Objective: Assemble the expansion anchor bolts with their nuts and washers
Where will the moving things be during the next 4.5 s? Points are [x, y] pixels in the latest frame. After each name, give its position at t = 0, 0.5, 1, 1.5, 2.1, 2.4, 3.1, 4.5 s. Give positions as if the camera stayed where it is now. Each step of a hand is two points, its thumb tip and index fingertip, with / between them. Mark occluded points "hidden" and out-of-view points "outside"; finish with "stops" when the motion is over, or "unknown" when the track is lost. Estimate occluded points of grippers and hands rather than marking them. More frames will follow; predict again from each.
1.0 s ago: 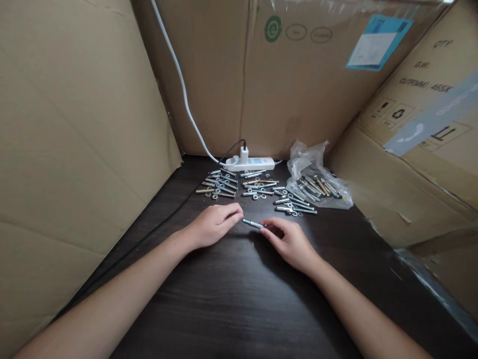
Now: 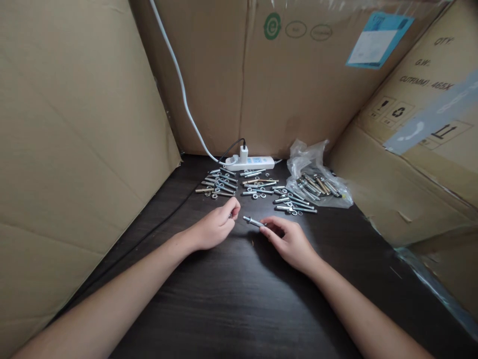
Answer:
left hand: [231, 221]/[235, 220] [232, 222]/[235, 220] [238, 222]/[239, 223] [238, 225]/[240, 222] [239, 226]/[242, 224] [238, 224]/[244, 224] [237, 220]/[244, 215] [242, 213]/[243, 216]

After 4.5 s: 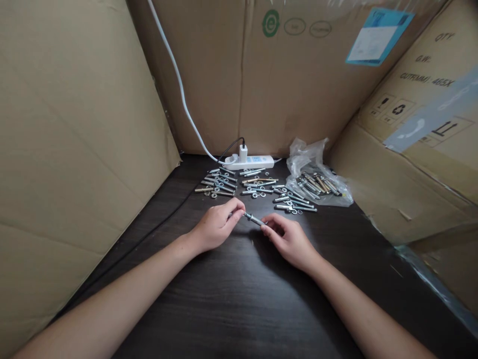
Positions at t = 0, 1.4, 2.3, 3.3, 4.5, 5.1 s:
silver expansion anchor bolt: [255, 219] [254, 224] [255, 221] [257, 219] [266, 235] [271, 236]
flat metal washer: [251, 217] [249, 222] [249, 219] [250, 218] [260, 234] hidden
silver hex nut: hidden [244, 218] [244, 217] [247, 217] [257, 233] [257, 235]
left hand: [242, 212]/[243, 215] [246, 219]/[248, 217] [245, 219]/[243, 223] [245, 222]/[246, 220] [254, 240]/[262, 234] [256, 243]/[259, 237]
right hand: [263, 228]/[261, 228] [261, 231]/[259, 230] [262, 228]/[261, 229] [265, 223]/[264, 226] [264, 226]/[261, 233] [259, 235]/[261, 242]

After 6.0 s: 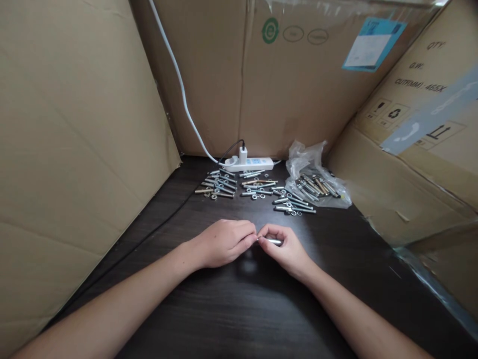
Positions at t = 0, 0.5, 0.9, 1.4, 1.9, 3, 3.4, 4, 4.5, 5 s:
silver expansion anchor bolt: [270, 240] [272, 238] [272, 238] [268, 221] [265, 214] [263, 209] stops
silver hex nut: [257, 237] [258, 236] [256, 236] hidden hidden [257, 208] stops
left hand: [256, 238]/[251, 246] [256, 244]/[256, 236] [256, 243]/[256, 241] [257, 213]/[257, 222] [253, 207]/[251, 220] [257, 214]/[261, 207] [259, 209]/[260, 211] [258, 212]/[262, 204] [252, 213]/[259, 204] [257, 212]/[262, 206]
right hand: [257, 241]/[261, 247] [259, 237]/[265, 245] [259, 235]/[263, 245] [258, 217]/[261, 224] [256, 212]/[259, 219] [261, 207]/[264, 217] stops

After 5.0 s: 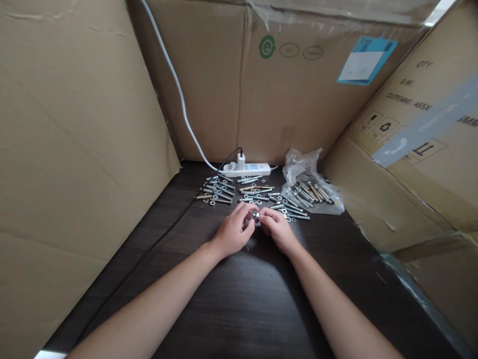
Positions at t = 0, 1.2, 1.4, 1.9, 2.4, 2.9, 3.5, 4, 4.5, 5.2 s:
silver expansion anchor bolt: [260, 216] [259, 217] [260, 218] [263, 220] [263, 220] [254, 210] [260, 204] [317, 191] hidden hidden
silver hex nut: [256, 215] [256, 216] [255, 217] [257, 217] [258, 218] [246, 208] [254, 199] hidden hidden hidden
left hand: [253, 220]/[258, 215] [254, 220]/[259, 218] [252, 221]/[258, 217] [257, 219]/[258, 219] [257, 223]/[260, 218] [246, 211]/[246, 210] [244, 208]/[247, 205] [245, 214]/[249, 213] [244, 216]/[248, 214] [247, 220]/[251, 221]
right hand: [258, 218]/[260, 224] [259, 218]/[260, 224] [259, 219]/[259, 224] [262, 215]/[263, 224] [262, 214]/[268, 228] [261, 211]/[261, 221] [266, 210]/[265, 209] [317, 193]/[317, 193] [317, 199]/[316, 198] [309, 221]/[305, 219]

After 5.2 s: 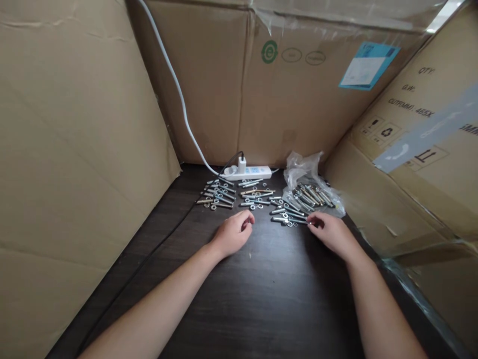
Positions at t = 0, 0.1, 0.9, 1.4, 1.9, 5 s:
long silver expansion anchor bolt: [299, 221] [299, 221] [275, 217] [268, 213] [256, 220] [262, 229]
left hand: [249, 226]/[254, 227] [249, 226]/[254, 227] [251, 234]/[261, 218] [251, 223]/[256, 211] [250, 218]/[252, 208] [263, 245]/[264, 217]
right hand: [311, 226]/[307, 223] [310, 226]/[304, 224] [296, 220]/[292, 218] [284, 220]/[282, 218] [266, 230]/[264, 230] unknown

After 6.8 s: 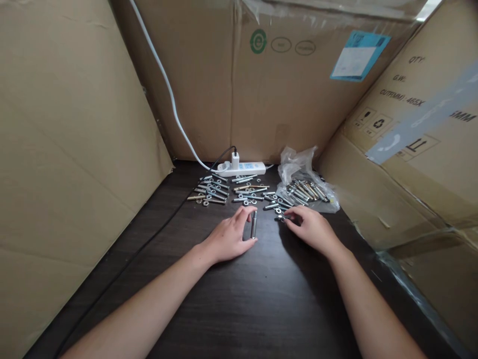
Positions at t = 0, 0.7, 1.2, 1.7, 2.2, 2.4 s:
long silver expansion anchor bolt: [253, 224] [255, 227] [261, 231] [262, 231] [262, 233] [263, 236]
small metal washer: [285, 218] [289, 210] [269, 217] [268, 215] [267, 218] [266, 219]
left hand: [254, 242]/[257, 213] [256, 244]/[259, 215] [260, 249]/[268, 215] [261, 249]/[267, 214] [261, 252]/[269, 216] [263, 255]/[268, 217]
right hand: [287, 221]/[284, 218] [289, 215]/[287, 215] [272, 220]/[270, 221] [271, 220]/[270, 222] [271, 221]/[268, 222] [269, 224]/[267, 225]

